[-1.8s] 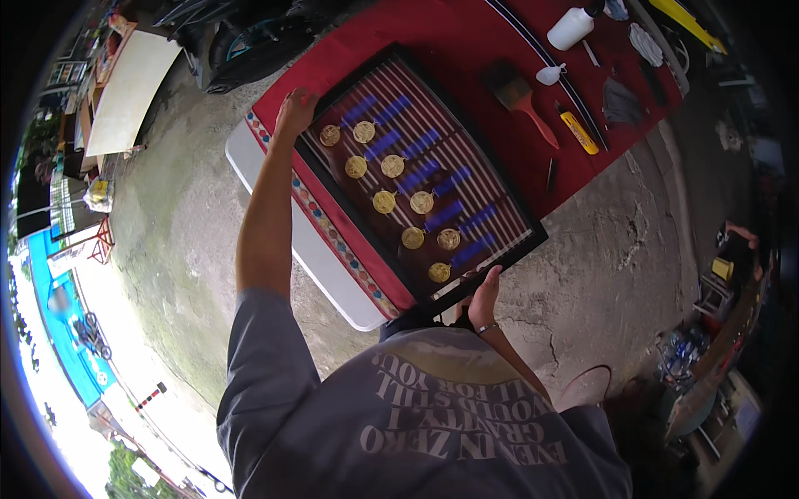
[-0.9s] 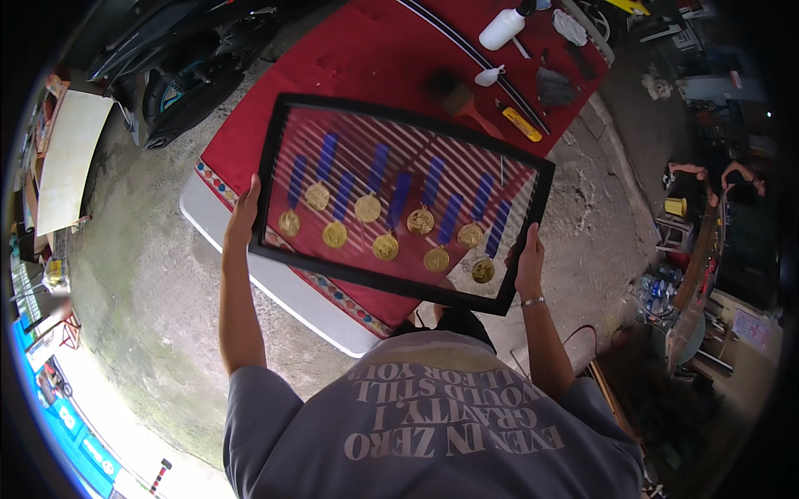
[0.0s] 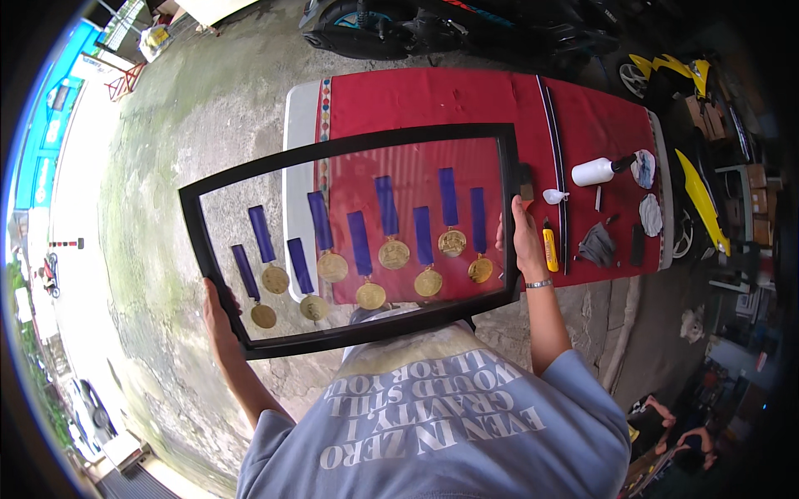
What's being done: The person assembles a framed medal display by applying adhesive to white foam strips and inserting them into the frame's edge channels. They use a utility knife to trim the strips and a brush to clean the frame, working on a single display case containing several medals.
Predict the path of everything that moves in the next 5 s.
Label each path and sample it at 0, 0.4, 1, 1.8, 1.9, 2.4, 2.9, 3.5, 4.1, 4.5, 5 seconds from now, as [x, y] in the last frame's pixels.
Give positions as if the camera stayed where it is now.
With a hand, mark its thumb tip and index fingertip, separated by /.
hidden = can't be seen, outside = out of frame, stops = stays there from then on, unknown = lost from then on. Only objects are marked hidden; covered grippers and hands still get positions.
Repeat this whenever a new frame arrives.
black-framed glass medal display: [365, 237] [373, 250] [363, 238] [343, 275] [359, 281] [367, 313] [360, 327] [354, 292] [446, 271] [383, 266] [382, 267]
left hand: [205, 278]/[228, 292] [163, 323]/[191, 326] [71, 350]/[84, 323] [77, 240]/[70, 211] [147, 252]/[136, 211] [510, 244]/[499, 244] [514, 222]/[506, 232] [101, 436]/[114, 315] [275, 433]/[337, 219] [305, 447]/[348, 243] [274, 470]/[294, 296]
right hand: [521, 195]/[504, 220] [535, 205]/[506, 223] [520, 220]/[488, 223] [510, 215]/[493, 219] [533, 209]/[513, 218] [653, 257]/[614, 260] [645, 247]/[614, 250] [445, 217]/[418, 231] [420, 229]/[417, 221] [452, 313]/[461, 305] [446, 316]/[452, 304]

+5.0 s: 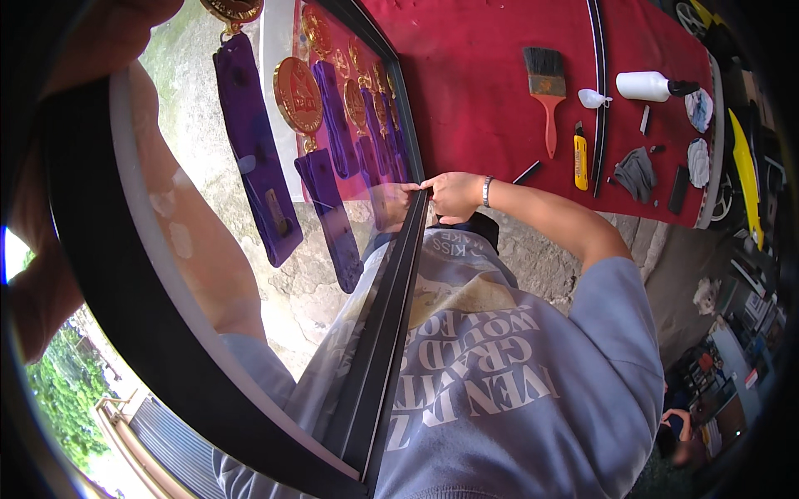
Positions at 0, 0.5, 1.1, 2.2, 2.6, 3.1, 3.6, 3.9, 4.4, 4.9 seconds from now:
black-framed glass medal display: [335, 162] [335, 162] [336, 161] [336, 162] [335, 163] [335, 162] [337, 162] [337, 146] [269, 174] [278, 162]
left hand: [98, 460]/[75, 268] [100, 442]/[72, 272] [101, 424]/[57, 265] [114, 405]/[35, 269] [117, 392]/[29, 266] unknown
right hand: [445, 221]/[455, 207] [442, 223]/[452, 209] [441, 220]/[452, 209] [440, 221]/[451, 210] [439, 217]/[453, 209] [442, 212]/[453, 208] [441, 212]/[454, 207] [438, 185]/[444, 183] [421, 150]/[424, 149] [397, 130]/[417, 140]

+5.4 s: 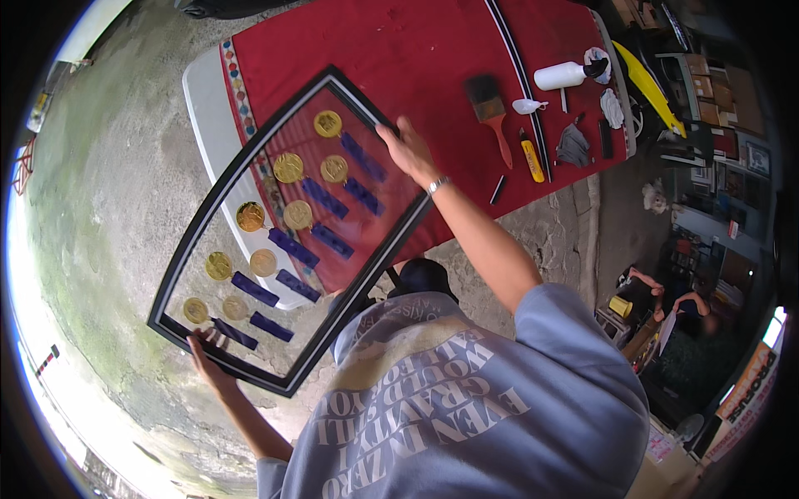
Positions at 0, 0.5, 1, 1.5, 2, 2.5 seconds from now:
black-framed glass medal display: [297, 231] [368, 185] [383, 182] stops
left hand: [188, 337]/[199, 326] [359, 319]/[369, 307] [387, 314]/[398, 305] [404, 263]/[389, 247] [405, 94]/[404, 70] [384, 84]/[379, 82]
right hand: [377, 126]/[395, 132] [331, 42]/[337, 51] [361, 68]/[354, 57] [541, 166]/[551, 158] [541, 174]/[548, 170] [530, 181]/[541, 177]

